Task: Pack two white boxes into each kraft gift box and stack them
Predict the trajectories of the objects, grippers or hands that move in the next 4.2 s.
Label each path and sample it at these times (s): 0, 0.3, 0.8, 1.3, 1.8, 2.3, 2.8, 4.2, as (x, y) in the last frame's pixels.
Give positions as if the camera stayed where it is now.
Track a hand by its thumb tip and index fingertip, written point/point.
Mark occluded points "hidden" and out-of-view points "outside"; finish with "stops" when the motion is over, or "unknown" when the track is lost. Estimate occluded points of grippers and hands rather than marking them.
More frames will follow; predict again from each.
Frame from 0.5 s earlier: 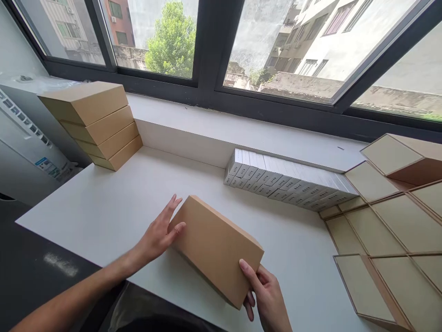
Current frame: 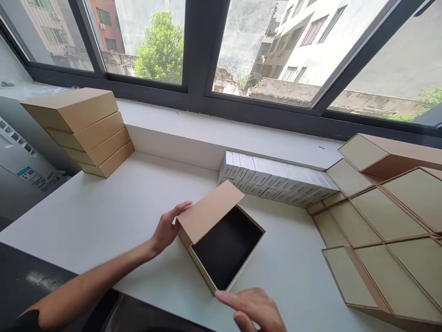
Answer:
kraft gift box: (221, 238) (203, 253) (205, 250) (203, 252) (200, 251) (207, 253) stops
small white box: (227, 165) (227, 165) (221, 162) (226, 236) (211, 282) (225, 277) (225, 277) hidden
small white box: (222, 178) (222, 178) (222, 178) (222, 178) (222, 178) (222, 178) (208, 172) (219, 280)
left hand: (185, 216)/(189, 201) (188, 185)/(188, 186) (188, 184)/(188, 187) stops
right hand: (231, 318)/(214, 294) (255, 192)/(254, 181) (222, 164)/(219, 163) (241, 227)/(235, 218) (211, 271)/(202, 262) (213, 197)/(209, 196) (209, 174)/(208, 175) (207, 293)/(212, 287)

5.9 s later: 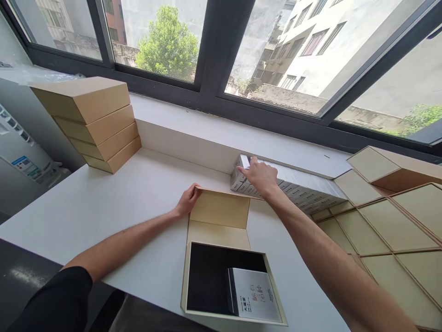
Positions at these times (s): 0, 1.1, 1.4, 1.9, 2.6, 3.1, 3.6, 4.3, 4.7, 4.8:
kraft gift box: (225, 262) (224, 255) (221, 251) (222, 255) (222, 257) stops
small white box: (243, 165) (218, 248) (206, 290) (197, 272) (204, 286) stops
small white box: (236, 182) (236, 182) (236, 182) (236, 182) (236, 182) (235, 180) (228, 180) (235, 168) (227, 184) (228, 184)
right hand: (238, 167)/(252, 166) (181, 292)/(185, 255) (223, 315)/(194, 263) (198, 286)/(195, 260) (236, 206)/(229, 207) (231, 180)/(236, 179) (222, 177)/(230, 172) (242, 165)/(245, 155) (228, 183)/(226, 178) (230, 184)/(227, 179)

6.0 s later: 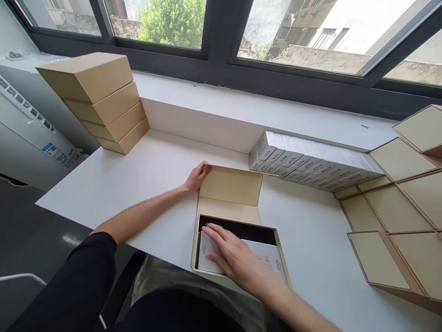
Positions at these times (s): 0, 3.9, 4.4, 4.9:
kraft gift box: (235, 226) (149, 139) stops
left hand: (213, 166)/(208, 171) (375, 251)/(347, 232) (275, 283)/(276, 242) (259, 244)/(252, 224)

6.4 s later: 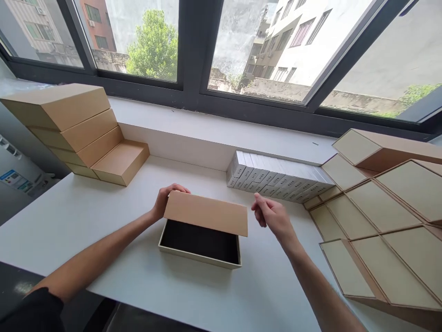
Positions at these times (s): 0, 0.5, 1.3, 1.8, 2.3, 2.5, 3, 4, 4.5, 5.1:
kraft gift box: (204, 231) (202, 225) (199, 220) (199, 220) (189, 245) (187, 244) (184, 243) (186, 237) (189, 242) (187, 241)
small white box: (238, 163) (233, 160) (210, 243) (220, 237) (187, 277) (187, 277) (187, 277) hidden hidden hidden
small white box: (231, 178) (231, 178) (231, 178) (231, 178) (229, 173) (228, 175) (241, 140) (183, 284) (195, 283) (195, 283)
small white box: (246, 165) (246, 165) (246, 165) (246, 165) (246, 165) (246, 165) (246, 165) (246, 165) (245, 162) (251, 155)
left hand: (183, 194)/(184, 195) (181, 178)/(179, 182) (178, 177)/(177, 181) (180, 176)/(178, 181) (177, 175)/(172, 187) stops
right hand: (252, 193)/(252, 209) (237, 165)/(240, 160) (227, 261)/(226, 255) (193, 269)/(198, 262) (230, 165)/(230, 163) (223, 172)/(227, 167) (237, 152)/(249, 135) (160, 295)/(175, 282) (244, 161)/(251, 157) (254, 153)/(257, 141)

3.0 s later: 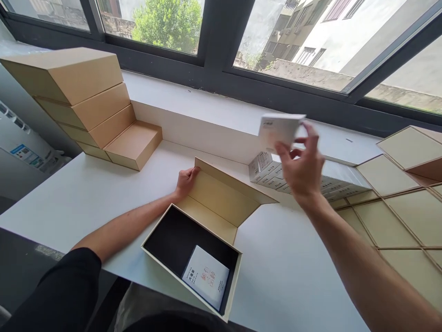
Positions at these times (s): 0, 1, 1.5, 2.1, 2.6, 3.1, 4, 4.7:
kraft gift box: (202, 238) (208, 237) (211, 243) (209, 241) (213, 233) (209, 236) (191, 217) (199, 216)
small white box: (279, 132) (203, 280) (216, 280) stops
small white box: (266, 160) (266, 160) (274, 157) (297, 152) (181, 248) (170, 249) (160, 243) (160, 243)
small white box: (256, 172) (256, 172) (256, 172) (256, 172) (256, 172) (256, 172) (249, 170) (179, 229)
left hand: (198, 167)/(190, 178) (198, 166)/(189, 177) (198, 165)/(190, 177) (199, 165)/(189, 177) (197, 165)/(189, 177) (197, 164)/(189, 177) (182, 153)/(173, 166) (184, 155)/(175, 168)
right hand: (273, 146)/(292, 126) (182, 290)/(194, 277) (274, 156)/(281, 152) (300, 149)/(306, 135) (162, 228)/(175, 229) (176, 247)/(163, 236) (236, 173)/(239, 165) (186, 217)/(191, 216)

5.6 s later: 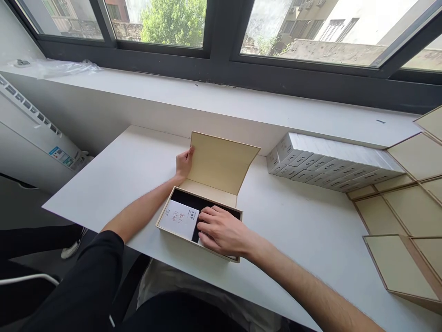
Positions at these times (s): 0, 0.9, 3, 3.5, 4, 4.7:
kraft gift box: (207, 198) (222, 249) (133, 138) stops
kraft gift box: hidden hidden hidden outside (359, 190) (226, 215)
left hand: (194, 147)/(185, 160) (190, 232)/(203, 207) (251, 238)/(262, 231) outside (298, 168)/(280, 168) (197, 202)/(184, 205)

